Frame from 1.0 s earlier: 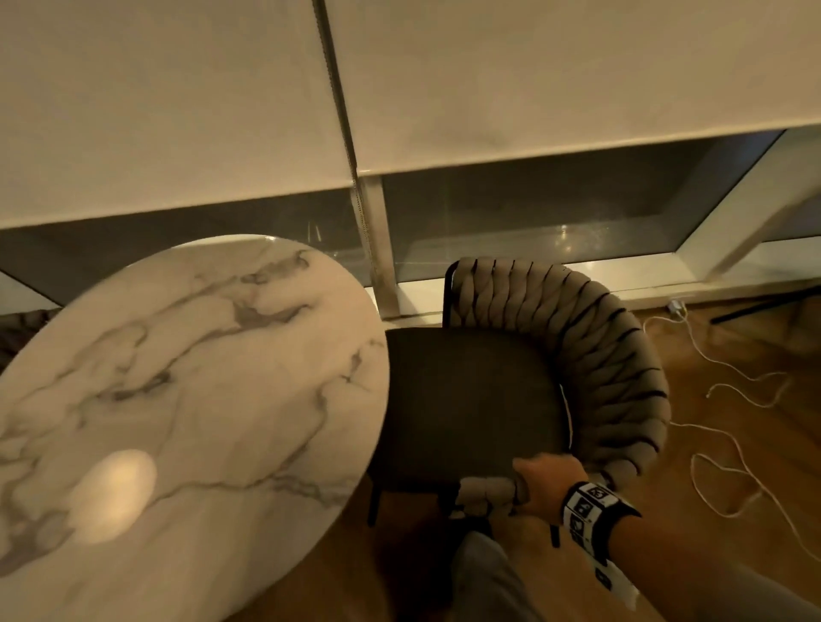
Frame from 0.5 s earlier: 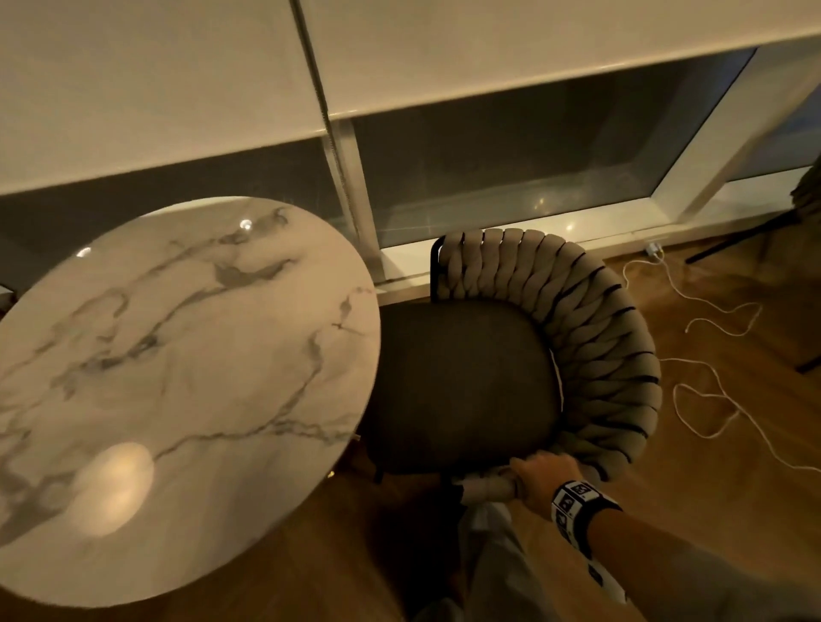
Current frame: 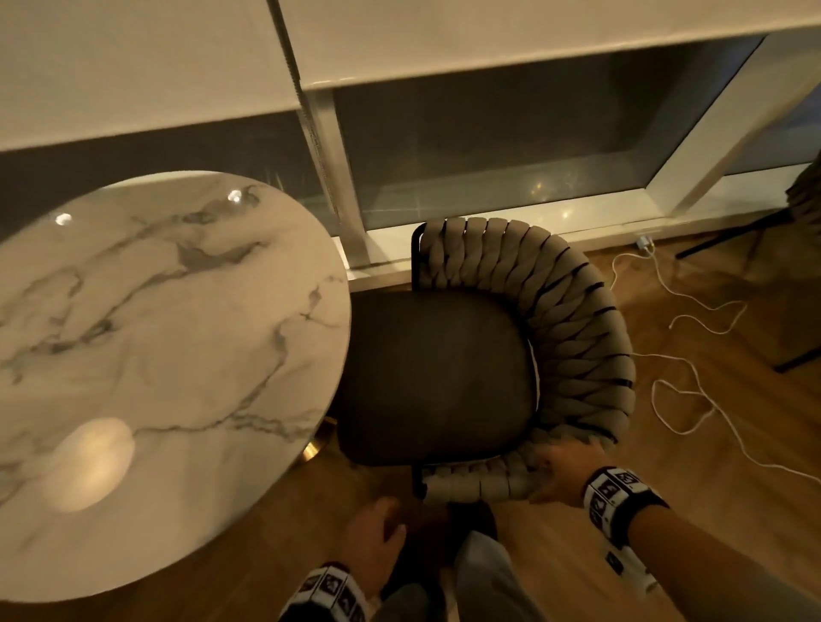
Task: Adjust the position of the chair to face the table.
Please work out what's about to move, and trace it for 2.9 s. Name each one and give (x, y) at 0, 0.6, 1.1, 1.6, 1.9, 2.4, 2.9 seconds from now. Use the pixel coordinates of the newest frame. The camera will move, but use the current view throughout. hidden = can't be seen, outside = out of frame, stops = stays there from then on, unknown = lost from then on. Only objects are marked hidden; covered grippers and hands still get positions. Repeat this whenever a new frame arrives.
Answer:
dark chair with gray woven backrest: hidden (491, 352) (467, 311) (447, 288) (442, 288) stops

